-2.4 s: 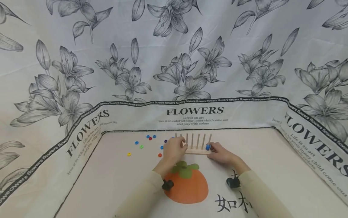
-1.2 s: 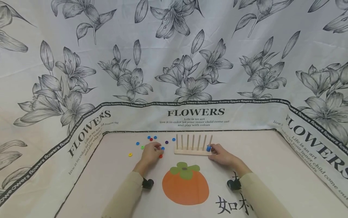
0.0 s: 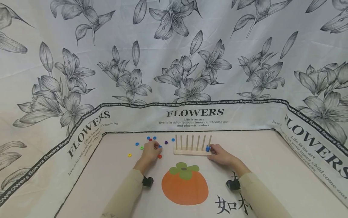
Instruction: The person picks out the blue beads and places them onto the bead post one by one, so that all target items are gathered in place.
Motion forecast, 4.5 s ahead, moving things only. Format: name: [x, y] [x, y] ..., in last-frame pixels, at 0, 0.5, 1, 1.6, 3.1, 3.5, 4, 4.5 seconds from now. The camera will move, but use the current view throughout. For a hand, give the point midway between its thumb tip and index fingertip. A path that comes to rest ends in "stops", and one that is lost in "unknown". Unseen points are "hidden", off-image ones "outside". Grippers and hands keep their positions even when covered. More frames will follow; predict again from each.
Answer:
blue bead: [160, 147] [159, 145] [163, 143] [173, 143] [198, 141] [206, 140] [210, 136] [211, 135]
left hand: [166, 147] [166, 145] [170, 144] [179, 144] [204, 142] [212, 140] [216, 136] [217, 135]

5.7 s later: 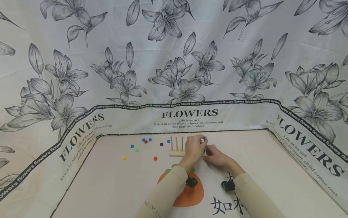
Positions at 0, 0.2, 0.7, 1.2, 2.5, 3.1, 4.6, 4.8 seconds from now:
blue bead: [206, 140] [205, 141] [204, 145] stops
left hand: [211, 138] [211, 139] [210, 144] [209, 147] [153, 139] [137, 143] [137, 143] [139, 140]

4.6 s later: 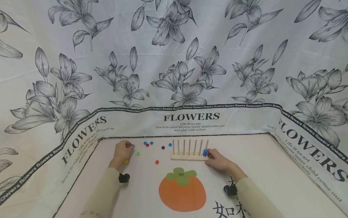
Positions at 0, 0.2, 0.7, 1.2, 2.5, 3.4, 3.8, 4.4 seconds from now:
blue bead: [133, 146] [134, 144] [142, 141] [153, 142] [195, 145] [208, 140] [208, 140] [208, 143]
left hand: [139, 146] [141, 143] [150, 141] [160, 142] [202, 146] [214, 139] stops

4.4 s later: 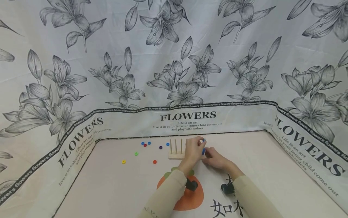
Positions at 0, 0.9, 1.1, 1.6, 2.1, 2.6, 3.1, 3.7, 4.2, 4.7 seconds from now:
left hand: [210, 139] [210, 143] [210, 144] [210, 147] [207, 147] [196, 144] [167, 139] [147, 138] [146, 142] [148, 143]

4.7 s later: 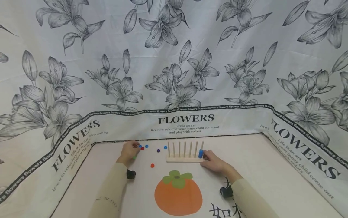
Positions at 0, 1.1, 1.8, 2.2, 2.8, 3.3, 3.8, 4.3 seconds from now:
blue bead: [140, 146] [134, 142] [151, 143] [160, 146] [176, 148] [186, 146] [197, 144] [201, 141]
left hand: [145, 146] [142, 143] [158, 144] [167, 146] [182, 148] [193, 146] [202, 144] [207, 141]

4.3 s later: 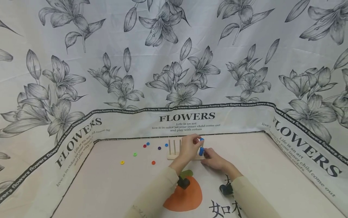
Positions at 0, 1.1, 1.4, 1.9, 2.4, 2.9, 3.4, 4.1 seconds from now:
blue bead: [202, 139] [202, 144] [202, 147] stops
left hand: [208, 139] [209, 143] [208, 146] [193, 144] [159, 138] [154, 141] [153, 144] [154, 144]

